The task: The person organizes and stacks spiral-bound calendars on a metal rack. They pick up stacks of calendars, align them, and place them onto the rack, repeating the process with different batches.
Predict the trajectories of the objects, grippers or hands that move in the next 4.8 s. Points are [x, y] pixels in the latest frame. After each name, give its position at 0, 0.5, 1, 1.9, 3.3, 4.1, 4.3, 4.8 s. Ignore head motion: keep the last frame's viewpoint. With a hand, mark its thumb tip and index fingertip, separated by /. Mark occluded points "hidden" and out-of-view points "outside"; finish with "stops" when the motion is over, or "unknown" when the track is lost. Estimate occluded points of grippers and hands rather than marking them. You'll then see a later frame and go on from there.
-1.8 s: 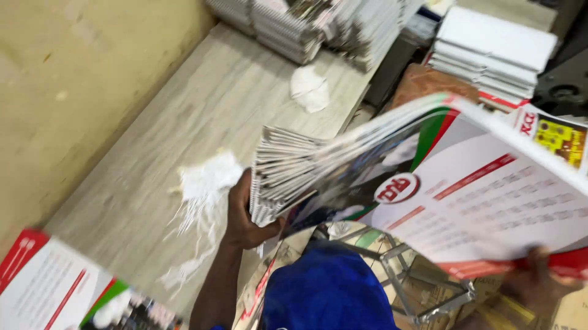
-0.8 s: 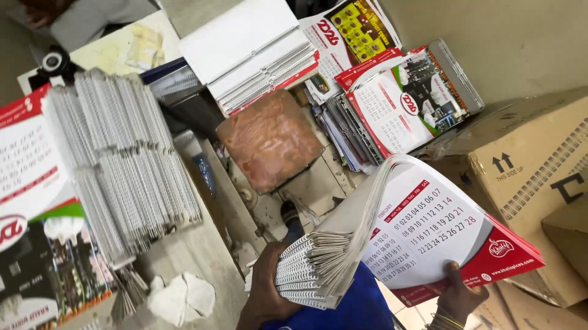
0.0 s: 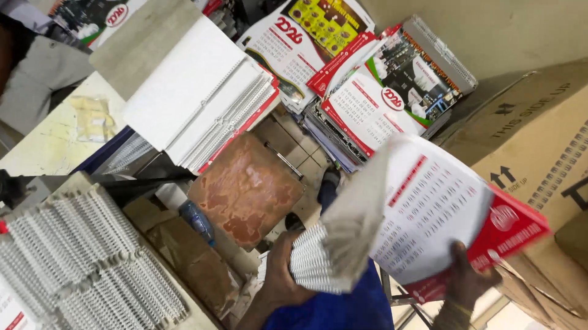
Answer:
thick stack of spiral-bound 2026 calendars: [395, 222] [378, 90] [390, 84] [398, 88] [397, 97] stops
left hand: [327, 276]/[306, 234] [339, 133]/[310, 134] [342, 111]/[332, 121] [352, 123]/[333, 135] [353, 129]/[334, 141] [351, 160]/[333, 161] [343, 199]/[341, 199] [343, 237]/[338, 233]
right hand: [457, 242]/[488, 263] [425, 84]/[433, 93] [428, 55]/[448, 54] [429, 55]/[434, 51] [423, 116]/[426, 130] [368, 167]/[375, 163] [346, 215]/[345, 214] [351, 276]/[353, 268]

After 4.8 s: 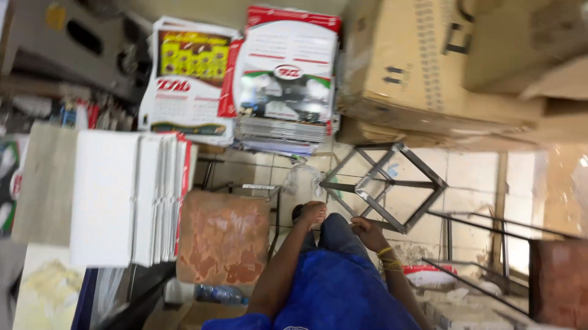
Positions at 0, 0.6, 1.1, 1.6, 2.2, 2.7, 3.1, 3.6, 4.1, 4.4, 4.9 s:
left hand: [327, 203]/[323, 203] [386, 212]/[378, 210] [451, 255]/[445, 255] [540, 300]/[528, 295] outside outside outside outside outside outside outside
right hand: [352, 227]/[351, 219] [461, 301]/[460, 294] outside outside outside outside outside outside outside outside outside

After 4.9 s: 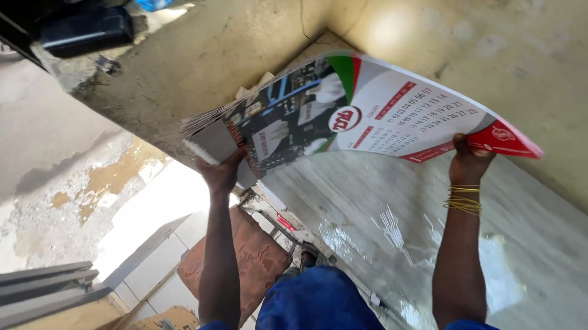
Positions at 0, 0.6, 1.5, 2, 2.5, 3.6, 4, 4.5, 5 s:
thin stack of spiral-bound 2026 calendars: [347, 119] [400, 289] outside outside outside outside outside outside outside
left hand: [247, 147]/[224, 137] [265, 252]/[243, 233] outside outside outside outside outside outside outside
right hand: [455, 132]/[481, 121] outside outside outside outside outside outside outside outside

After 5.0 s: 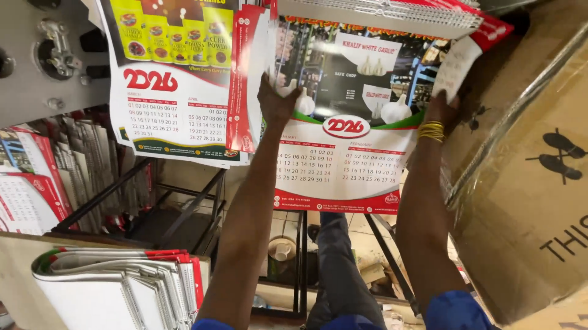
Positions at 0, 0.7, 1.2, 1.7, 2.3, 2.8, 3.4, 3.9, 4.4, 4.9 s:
thin stack of spiral-bound 2026 calendars: [347, 112] [335, 109] [342, 105] [347, 110] [354, 101] [346, 111] stops
stack of spiral-bound calendars with white backs: [124, 291] [124, 291] [124, 291] [124, 291] [124, 291] [124, 291] [124, 291] [124, 291] [144, 295] [150, 279]
left hand: [300, 90]/[265, 74] [274, 67]/[262, 66] [287, 46]/[282, 30] [287, 102]/[267, 100] [285, 138]/[257, 133] [274, 294]/[261, 280] outside outside [223, 281]/[220, 275] [207, 269]/[210, 266]
right hand: [442, 84]/[455, 90] [421, 78]/[417, 74] [432, 74]/[437, 71] [415, 101]/[423, 107] [408, 114]/[433, 119] [335, 216]/[336, 205] [314, 301]/[306, 294] outside [157, 303]/[133, 311] [158, 302]/[137, 314]

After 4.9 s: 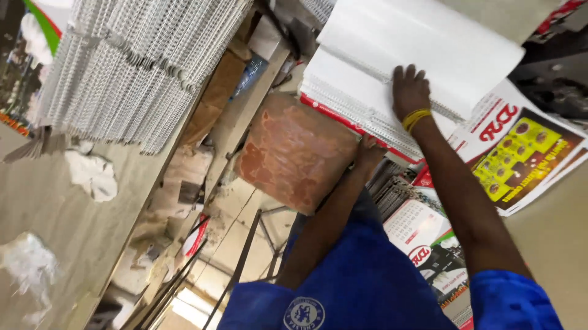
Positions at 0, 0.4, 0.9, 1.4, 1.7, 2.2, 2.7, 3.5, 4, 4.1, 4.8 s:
stack of spiral-bound calendars with white backs: [404, 75] [406, 68] [400, 66] [399, 69] [400, 73] [399, 77] [402, 52] [432, 19] [432, 8] [432, 13] [421, 26]
left hand: [392, 145]/[374, 126] [398, 132]/[374, 131] [392, 127]/[375, 132] [394, 123]/[368, 130] [408, 119]/[390, 118] [432, 100]/[393, 79] [471, 59]/[424, 36] [520, 8]/outside outside outside outside
right hand: [401, 100]/[400, 68] [401, 91]/[405, 72] [399, 79]/[405, 71] [404, 84]/[414, 78] [404, 80]/[415, 70] [429, 50]/[455, 50] outside/[477, 2] outside outside outside outside

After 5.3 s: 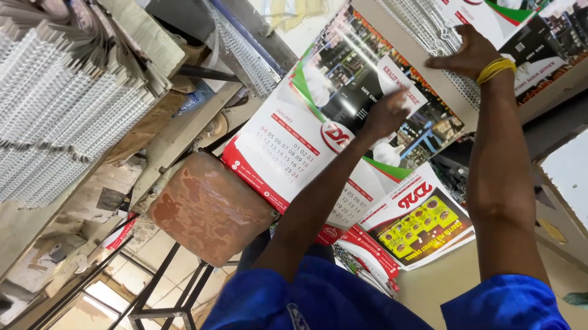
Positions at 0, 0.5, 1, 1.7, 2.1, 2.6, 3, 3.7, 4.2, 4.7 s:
stack of spiral-bound calendars with white backs: [349, 126] [348, 133] [349, 129] [367, 133] [364, 135] [358, 139] [356, 138] stops
left hand: [409, 110]/[408, 87] [312, 241]/[307, 213] [302, 202]/[294, 197] [320, 213]/[306, 203] [310, 210]/[291, 201] [324, 201]/[290, 199] [316, 203]/[305, 189] [277, 162]/[285, 160] [249, 116]/[242, 115] [264, 126]/[266, 129]
right hand: [427, 65]/[459, 27] [425, 64]/[464, 29] [420, 52]/[463, 32] [440, 75]/[476, 34] [442, 86]/[482, 47] [439, 93]/[482, 53] [438, 96]/[487, 60] [438, 104]/[485, 69] stops

